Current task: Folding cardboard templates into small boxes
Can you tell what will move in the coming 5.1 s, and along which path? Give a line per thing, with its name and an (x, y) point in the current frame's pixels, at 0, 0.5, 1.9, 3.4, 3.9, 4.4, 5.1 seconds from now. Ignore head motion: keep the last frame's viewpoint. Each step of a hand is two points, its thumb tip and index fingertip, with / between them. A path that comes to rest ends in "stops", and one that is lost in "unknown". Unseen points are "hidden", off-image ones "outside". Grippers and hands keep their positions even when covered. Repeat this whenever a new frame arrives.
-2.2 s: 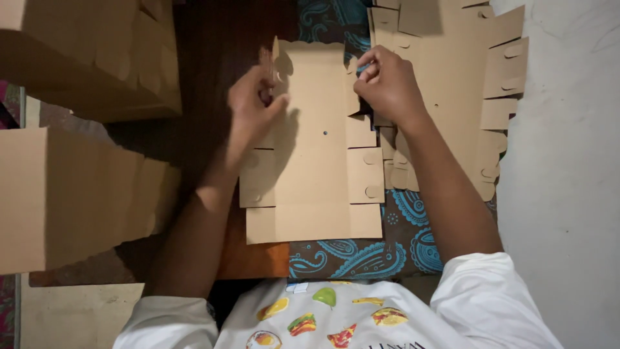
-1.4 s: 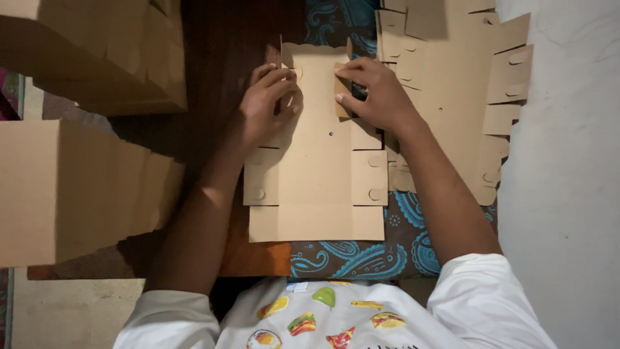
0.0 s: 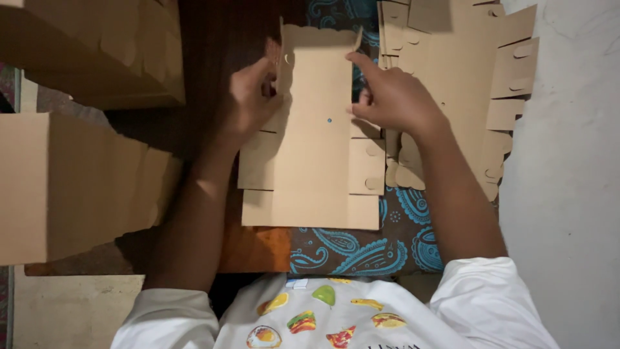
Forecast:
brown die-cut cardboard box template: (315, 126) (318, 104) (316, 86) stops
left hand: (281, 95)/(279, 82) (265, 100)/(256, 50) (290, 83)/(289, 85) (262, 113)/(260, 101) (288, 147)/(290, 132) (287, 147)/(285, 122) (282, 151)/(287, 102)
right hand: (357, 110)/(347, 58) (367, 76)/(369, 56) (344, 85)/(337, 79) (377, 113)/(387, 83) (347, 141)/(341, 123) (345, 141)/(339, 118) (352, 160)/(352, 112)

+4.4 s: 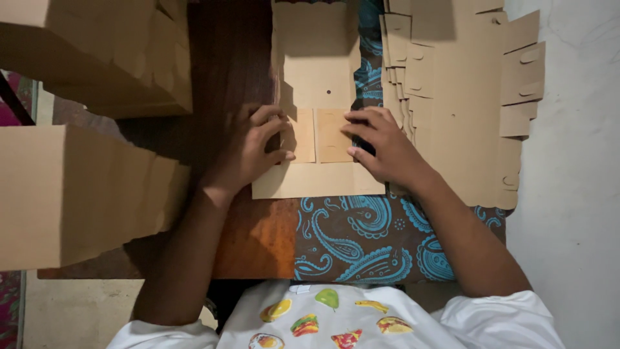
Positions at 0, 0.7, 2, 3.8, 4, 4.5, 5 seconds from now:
brown die-cut cardboard box template: (318, 98) (317, 95) (318, 84) (317, 84) (319, 78) (322, 96) (320, 102)
left hand: (292, 155)/(289, 131) (286, 159)/(292, 111) (300, 173)/(304, 167) (310, 45)/(313, 20) (310, 44)/(282, 43) (299, 61)/(283, 50) (316, 57)/(300, 15)
right hand: (349, 149)/(343, 127) (356, 168)/(356, 120) (366, 162)/(362, 136) (324, 52)/outside (319, 48)/(355, 39) (334, 48)/(360, 39) (321, 47)/outside

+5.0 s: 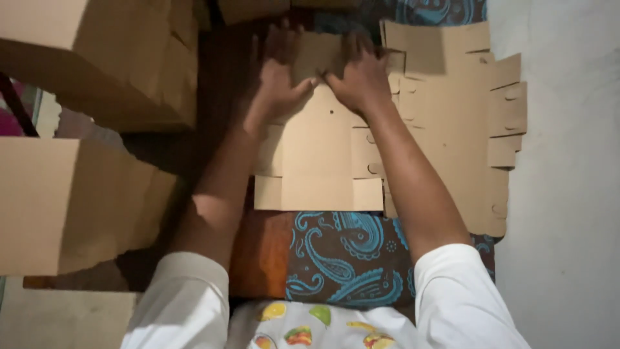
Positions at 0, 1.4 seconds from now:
left hand: (317, 74)/(303, 35) (343, 167)/(343, 122)
right hand: (321, 65)/(347, 23) (353, 56)/(348, 55)

